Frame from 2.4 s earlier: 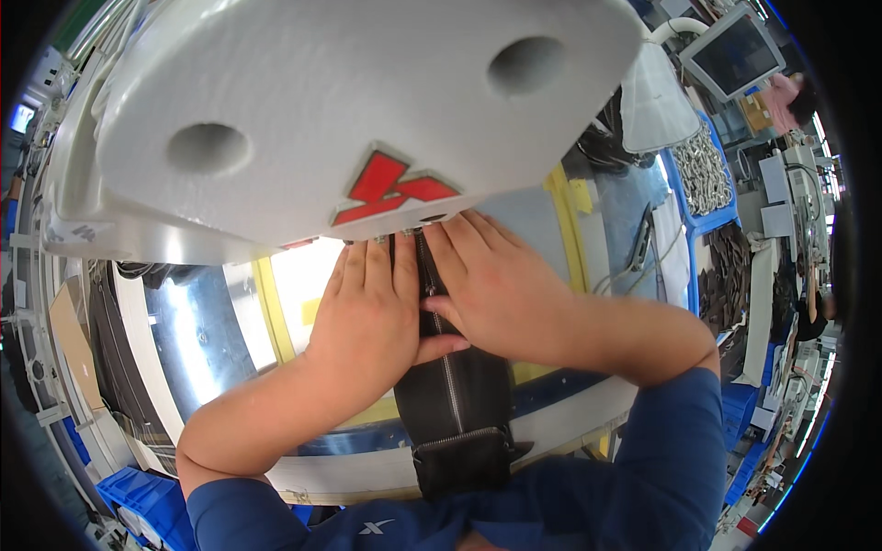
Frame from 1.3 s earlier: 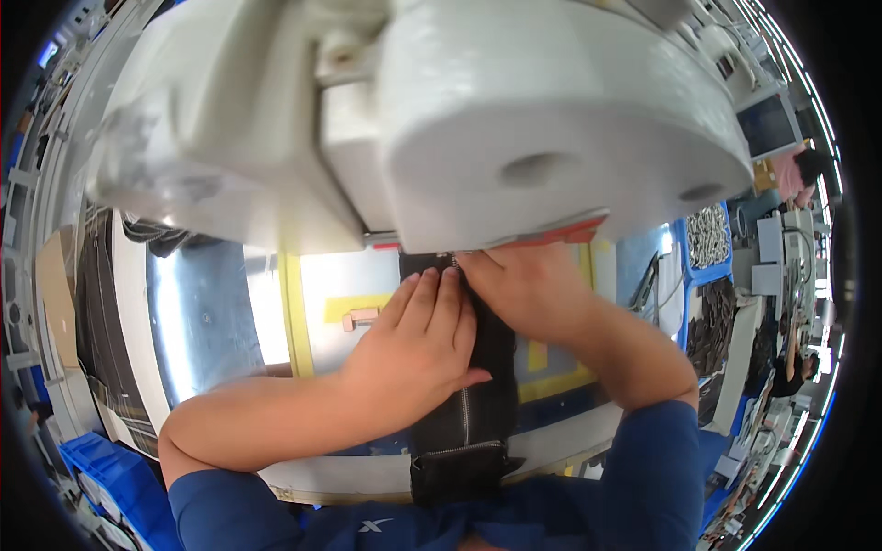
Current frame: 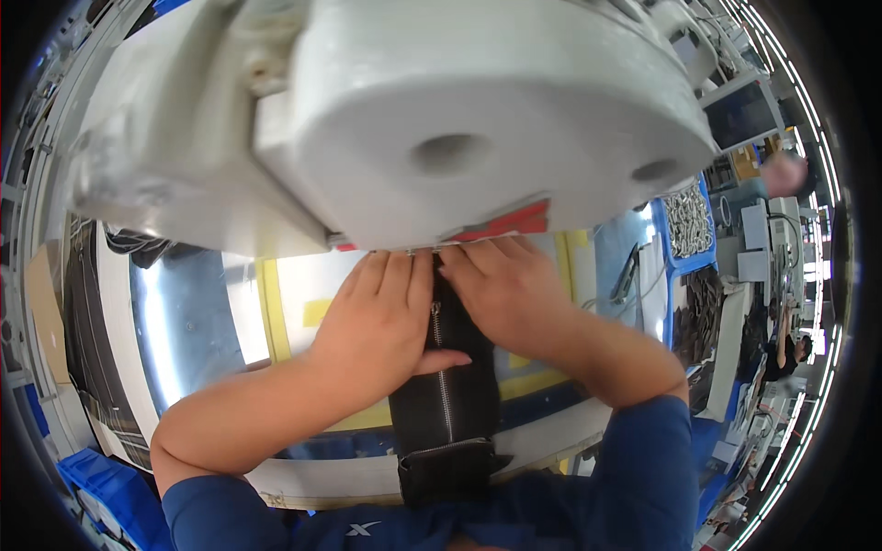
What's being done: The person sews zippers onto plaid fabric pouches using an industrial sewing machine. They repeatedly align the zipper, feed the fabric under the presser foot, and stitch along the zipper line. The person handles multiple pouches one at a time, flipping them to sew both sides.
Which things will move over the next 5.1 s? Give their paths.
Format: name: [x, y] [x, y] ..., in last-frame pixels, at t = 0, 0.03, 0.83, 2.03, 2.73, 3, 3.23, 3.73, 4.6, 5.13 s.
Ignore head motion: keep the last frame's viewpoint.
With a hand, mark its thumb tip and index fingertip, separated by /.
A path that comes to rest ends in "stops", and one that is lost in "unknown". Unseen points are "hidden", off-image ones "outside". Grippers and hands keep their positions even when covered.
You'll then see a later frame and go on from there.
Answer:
black zipper panel with metal rings: [444, 379] [443, 379] [444, 384] [444, 381] [435, 361] [449, 369] [435, 293] stops
black end pocket with grey lining: [669, 173] [669, 173] [669, 173] [669, 173] [690, 155] [681, 158] [601, 315] [449, 385] [462, 391] [466, 391]
left hand: [456, 363]/[420, 253] [454, 360]/[420, 255] [456, 350]/[419, 243] [452, 353]/[424, 246] [432, 341]/[412, 243] [443, 378]/[437, 282] [454, 379]/[442, 286] [402, 326]/[409, 292] [419, 364]/[419, 340] [420, 365]/[423, 344]
right hand: [459, 285]/[450, 244] [459, 286]/[449, 245] [460, 286]/[449, 241] [460, 286]/[447, 236] [637, 195]/[639, 183] [659, 202]/[662, 194] [537, 341]/[555, 336] [468, 328]/[467, 314] [468, 362]/[461, 353] [466, 357]/[462, 348]

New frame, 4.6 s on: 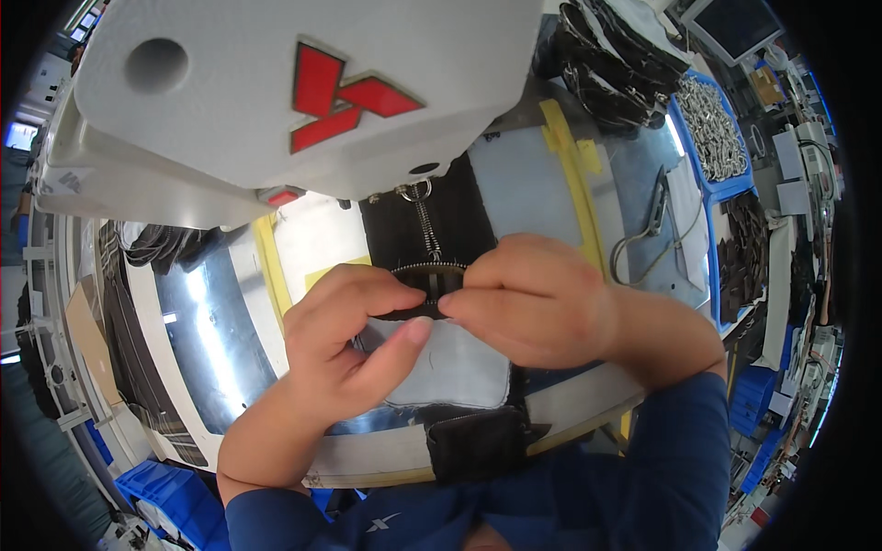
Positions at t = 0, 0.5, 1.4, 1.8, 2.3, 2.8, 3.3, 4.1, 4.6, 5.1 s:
black zipper panel with metal rings: [438, 245] [438, 245] [438, 245] [438, 245] [438, 245] [438, 245] [460, 372] [460, 359] stops
black end pocket with grey lining: [441, 347] [445, 346] [447, 351] [447, 355] [447, 355] [447, 357] [425, 274] [412, 261] [418, 257] [431, 252]
left hand: [419, 324]/[411, 296] [418, 325]/[414, 300] [418, 319]/[419, 305] [418, 319]/[413, 301] [414, 313]/[412, 305] [412, 309]/[410, 300] [372, 210]/[358, 205] [359, 199]/[353, 176] [366, 201]/[359, 177] [367, 206]/[365, 184]
right hand: [471, 316]/[455, 306] [467, 310]/[455, 299] [454, 315]/[446, 297] [456, 306]/[451, 298] [454, 305]/[446, 296] [447, 298]/[448, 290] [427, 185]/[438, 182] [427, 175]/[440, 170] [430, 171]/[445, 167] [437, 160]/[460, 159]

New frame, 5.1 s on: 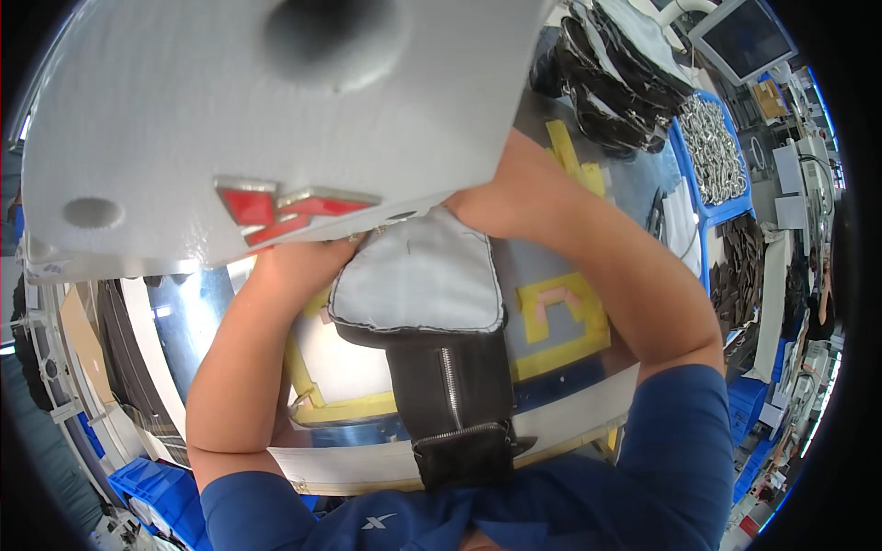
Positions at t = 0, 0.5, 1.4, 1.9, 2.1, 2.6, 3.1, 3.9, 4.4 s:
black zipper panel with metal rings: [449, 379] [449, 369] [439, 374] [434, 373] [432, 375] [413, 383] [412, 382] [416, 386] [428, 386]
black end pocket with grey lining: [418, 278] [431, 273] [434, 275] [451, 278] [458, 276] [438, 282] [439, 282] [443, 279] [457, 270]
left hand: [357, 224]/[355, 201] [361, 227]/[356, 205] [350, 233]/[351, 209] [393, 344]/[424, 266] [394, 339]/[433, 257] [387, 355]/[399, 270] [398, 357]/[400, 273] [407, 354]/[408, 271] [424, 358]/[439, 279]
right hand: [428, 180]/[452, 179] [433, 178]/[457, 177] [455, 187]/[454, 184] [451, 188]/[451, 182] [454, 189]/[451, 183] [433, 188]/[409, 174] [436, 196]/[412, 176] [443, 191]/[423, 166] [467, 184]/[466, 175]

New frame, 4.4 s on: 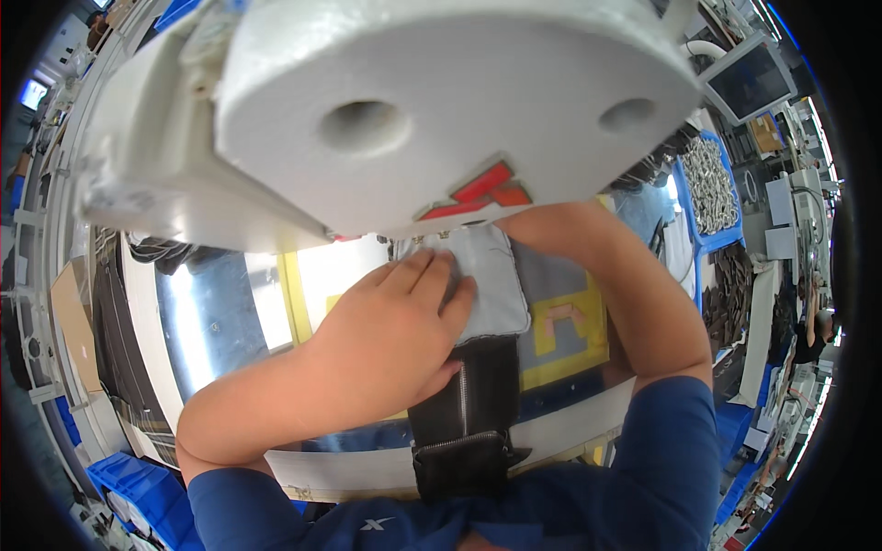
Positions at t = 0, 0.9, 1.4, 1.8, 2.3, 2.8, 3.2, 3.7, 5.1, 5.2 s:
black zipper panel with metal rings: [469, 383] [528, 440] [685, 455] [733, 438] hidden hidden hidden hidden hidden hidden
black end pocket with grey lining: [480, 282] [558, 230] [740, 324] [774, 349] hidden hidden hidden hidden hidden hidden
dark zipper panel with plaid ends: [124, 344] [124, 344] [124, 344] [124, 344] [124, 344] [113, 337] [163, 365] outside [523, 444] [521, 443]
left hand: [448, 363]/[470, 287] [459, 496]/[476, 487] [474, 491]/[487, 492] [598, 488]/[631, 484] [335, 359]/[317, 333] [148, 375]/[142, 364] [107, 361]/[104, 340] unknown
right hand: [496, 203]/[492, 195] [621, 294]/[631, 280] [764, 344]/[766, 335] [794, 371]/[798, 368] [657, 326]/[660, 322] [595, 330]/[599, 327] [589, 336]/[596, 329] [497, 468]/[492, 435] [506, 412]/[475, 351] [506, 414]/[474, 355]

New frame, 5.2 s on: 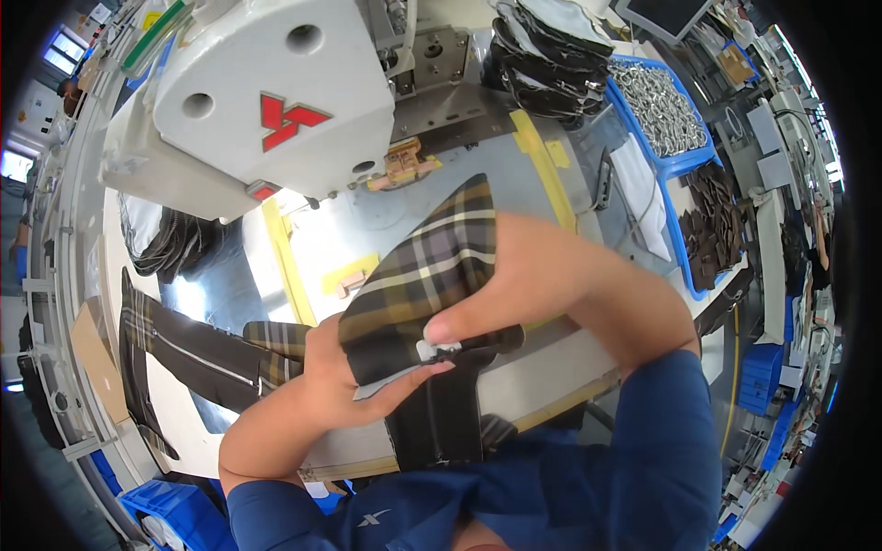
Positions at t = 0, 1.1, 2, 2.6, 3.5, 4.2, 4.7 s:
dark zipper panel with plaid ends: [430, 351] [419, 336] [392, 366] [397, 389] [383, 388] [379, 383] [385, 369]
left hand: [435, 372]/[435, 337] [404, 381]/[428, 389] [376, 401]/[393, 413] [405, 434]/[421, 453] [391, 407]/[408, 432] [381, 426]/[387, 424] [391, 422]/[396, 428]
right hand: [434, 338]/[403, 290] [415, 367]/[392, 313] [462, 361]/[426, 335] [446, 381]/[446, 381] [458, 417]/[428, 390] [464, 423]/[455, 416] [461, 427]/[449, 427]

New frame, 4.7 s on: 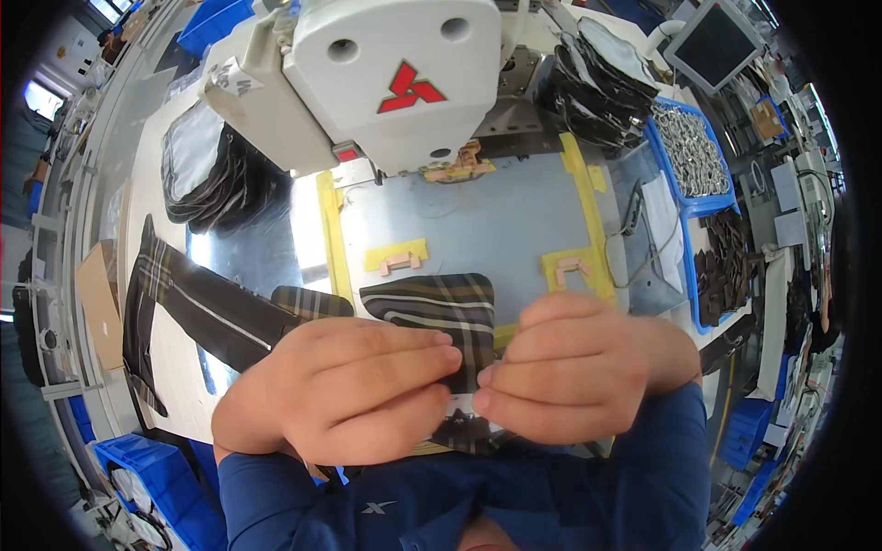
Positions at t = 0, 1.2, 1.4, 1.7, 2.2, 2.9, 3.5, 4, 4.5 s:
dark zipper panel with plaid ends: [448, 331] [465, 391] [467, 326] [480, 307] stops
left hand: [432, 391]/[441, 394] [446, 341]/[447, 319] [455, 271]/[439, 232] [470, 293]/[457, 208] [480, 295]/[462, 206] [475, 297]/[462, 213] [475, 298]/[463, 210] [459, 295]/[455, 206] [460, 287]/[457, 218]
right hand: [498, 401]/[490, 398] [485, 342]/[484, 327] [479, 228]/[486, 221] [474, 194]/[485, 189] [480, 198]/[498, 199] [482, 247]/[474, 214] [481, 263]/[474, 216] [547, 239]/[553, 212] [690, 276]/[695, 262]

